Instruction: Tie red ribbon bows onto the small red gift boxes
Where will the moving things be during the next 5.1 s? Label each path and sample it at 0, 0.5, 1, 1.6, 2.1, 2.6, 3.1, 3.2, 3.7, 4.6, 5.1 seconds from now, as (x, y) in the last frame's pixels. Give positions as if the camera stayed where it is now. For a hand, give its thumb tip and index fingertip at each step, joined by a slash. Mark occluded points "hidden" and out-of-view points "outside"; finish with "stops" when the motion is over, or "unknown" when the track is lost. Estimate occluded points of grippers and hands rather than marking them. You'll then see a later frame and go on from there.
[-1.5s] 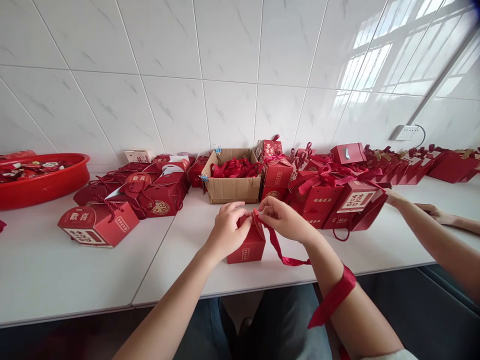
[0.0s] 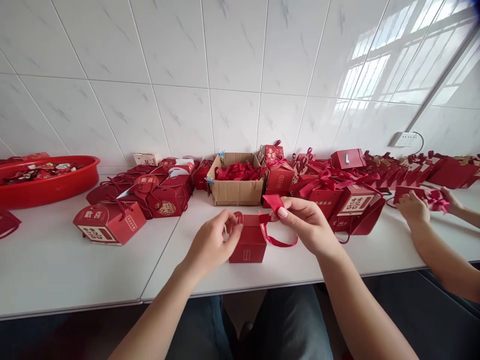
red satin ribbon: (269, 226) (243, 212) (230, 220) (236, 219) (244, 218) stops
left hand: (239, 224)/(237, 226) (228, 222)/(223, 237) (228, 225)/(225, 239) (207, 219)/(205, 231) (201, 237)/(196, 244) (209, 213)/(213, 209) (188, 202)/(194, 199) (186, 203)/(193, 200) (179, 212)/(182, 208) (212, 172)/(218, 171) (233, 151)/(235, 155)
right hand: (274, 214)/(273, 225) (242, 209)/(250, 222) (230, 219)/(242, 232) (258, 212)/(255, 209) (274, 244)/(266, 245) (291, 224)/(294, 220) (299, 209)/(300, 207) (301, 206)/(304, 217) (301, 207)/(301, 224) (291, 176)/(301, 192) (278, 157)/(292, 174)

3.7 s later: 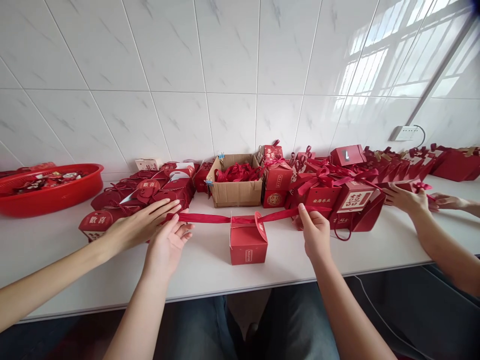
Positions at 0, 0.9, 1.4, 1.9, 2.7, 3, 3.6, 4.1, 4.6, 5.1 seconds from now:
red satin ribbon: (246, 219) (247, 220) (246, 218) (246, 218) (248, 217) (248, 218) (247, 168) (250, 165) (253, 167) (250, 176)
left hand: (180, 214)/(184, 210) (211, 174)/(216, 173) (229, 153)/(232, 156) (236, 143)/(239, 145) (239, 144)/(238, 146) (235, 144)/(228, 144) (255, 151)/(241, 138) (263, 153)/(252, 153) (260, 171)/(258, 165) (247, 172)/(251, 179)
right hand: (300, 205)/(301, 223) (288, 175)/(298, 190) (274, 157)/(289, 173) (272, 151)/(283, 167) (268, 146)/(281, 162) (266, 145)/(280, 162) (253, 155)/(255, 159) (255, 147)/(254, 159) (259, 153)/(259, 166) (257, 175)/(254, 183)

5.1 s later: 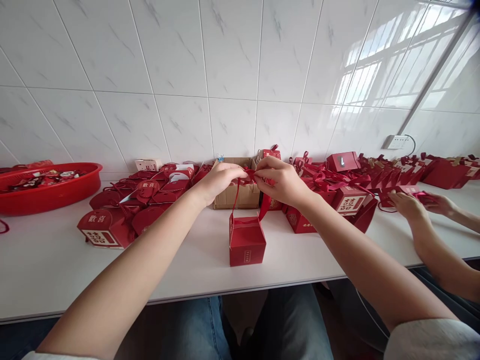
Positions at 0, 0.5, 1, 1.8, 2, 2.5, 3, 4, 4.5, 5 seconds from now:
red satin ribbon: (251, 178) (250, 178) (246, 215) (249, 227) (248, 226) (248, 229) (249, 228) (250, 231) (252, 227) (260, 222)
left hand: (248, 174)/(251, 181) (234, 186)/(239, 176) (192, 221)/(195, 209) (197, 238)/(199, 236) (230, 230)/(229, 221) (241, 233)/(234, 218) (244, 233)/(227, 241) (243, 235)/(236, 225) (244, 234)/(237, 225) (255, 222)/(255, 220)
right hand: (257, 178)/(254, 185) (273, 177)/(271, 186) (306, 206)/(305, 209) (309, 229)/(306, 223) (269, 222)/(268, 224) (257, 225)/(268, 233) (259, 224)/(275, 234) (272, 228)/(279, 234) (266, 224)/(269, 231) (262, 220)/(259, 225)

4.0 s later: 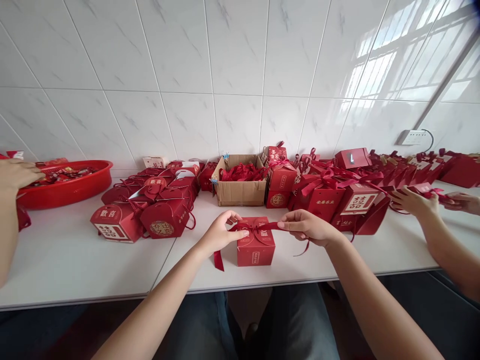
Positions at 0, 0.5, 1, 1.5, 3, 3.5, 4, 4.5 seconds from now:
red satin ribbon: (255, 228) (257, 224) (265, 219) (262, 220) (250, 222) (257, 218) (256, 221) (256, 224)
left hand: (248, 231)/(241, 222) (248, 231)/(242, 221) (260, 219)/(260, 217) (256, 217)/(257, 220) (249, 215)/(242, 227) (259, 215)/(257, 211) (253, 222)/(250, 224) (247, 220)/(250, 224)
right hand: (277, 225)/(284, 231) (271, 221)/(274, 228) (267, 217)/(264, 222) (258, 222)/(257, 226) (254, 225)/(251, 227) (253, 220)/(261, 233) (254, 218)/(259, 219) (259, 224)/(253, 224)

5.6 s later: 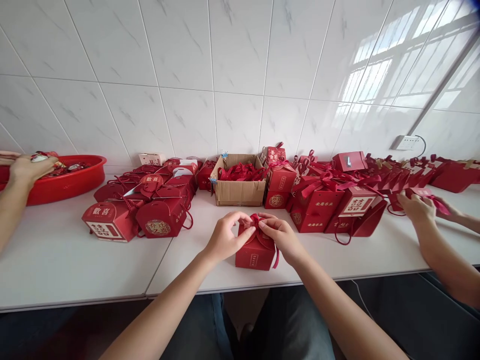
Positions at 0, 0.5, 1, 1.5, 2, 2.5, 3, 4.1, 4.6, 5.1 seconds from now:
small red gift box: (255, 247) (251, 251) (251, 250) (252, 249) (251, 248) (251, 247) (252, 251) (253, 252) (254, 248) (242, 226)
red satin ribbon: (256, 222) (257, 226) (259, 227) (261, 231) (259, 230) (258, 230) (260, 235) (259, 235) (257, 227) (245, 212)
left hand: (253, 226)/(252, 222) (250, 226)/(253, 228) (251, 226)/(255, 228) (252, 225)/(256, 231) (247, 223)/(253, 221) (243, 223)/(249, 220) (249, 226)/(249, 229) (255, 224)/(248, 235) (260, 220)/(248, 228) (246, 205)/(241, 210)
right hand: (257, 220)/(255, 231) (263, 226)/(258, 229) (270, 232)/(265, 229) (261, 222)/(257, 216) (267, 226)/(251, 231) (264, 233)/(250, 234) (267, 237)/(250, 239) (265, 232)/(262, 230) (262, 215)/(267, 216) (255, 203)/(251, 201)

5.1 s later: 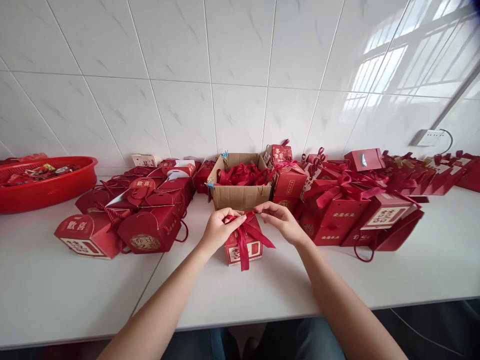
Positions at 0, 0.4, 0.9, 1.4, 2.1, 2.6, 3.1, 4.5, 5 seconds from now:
small red gift box: (243, 243) (246, 245) (247, 244) (248, 245) (249, 247) (249, 247) (250, 248) (252, 252) (254, 254)
red satin ribbon: (247, 225) (249, 226) (249, 226) (251, 228) (252, 230) (251, 231) (254, 232) (255, 237) (256, 237)
left hand: (248, 216)/(242, 222) (249, 220)/(239, 230) (249, 220)/(237, 231) (252, 225)/(241, 234) (253, 226)/(236, 234) (255, 227)/(239, 235) (254, 228)/(236, 236) (257, 233)/(236, 239) (257, 234)/(236, 237)
right hand: (259, 214)/(254, 211) (259, 217)/(255, 216) (258, 220)/(257, 220) (257, 222)/(254, 222) (261, 222)/(260, 224) (261, 226)/(253, 225) (266, 224)/(256, 216) (257, 222)/(267, 237) (260, 219)/(271, 232)

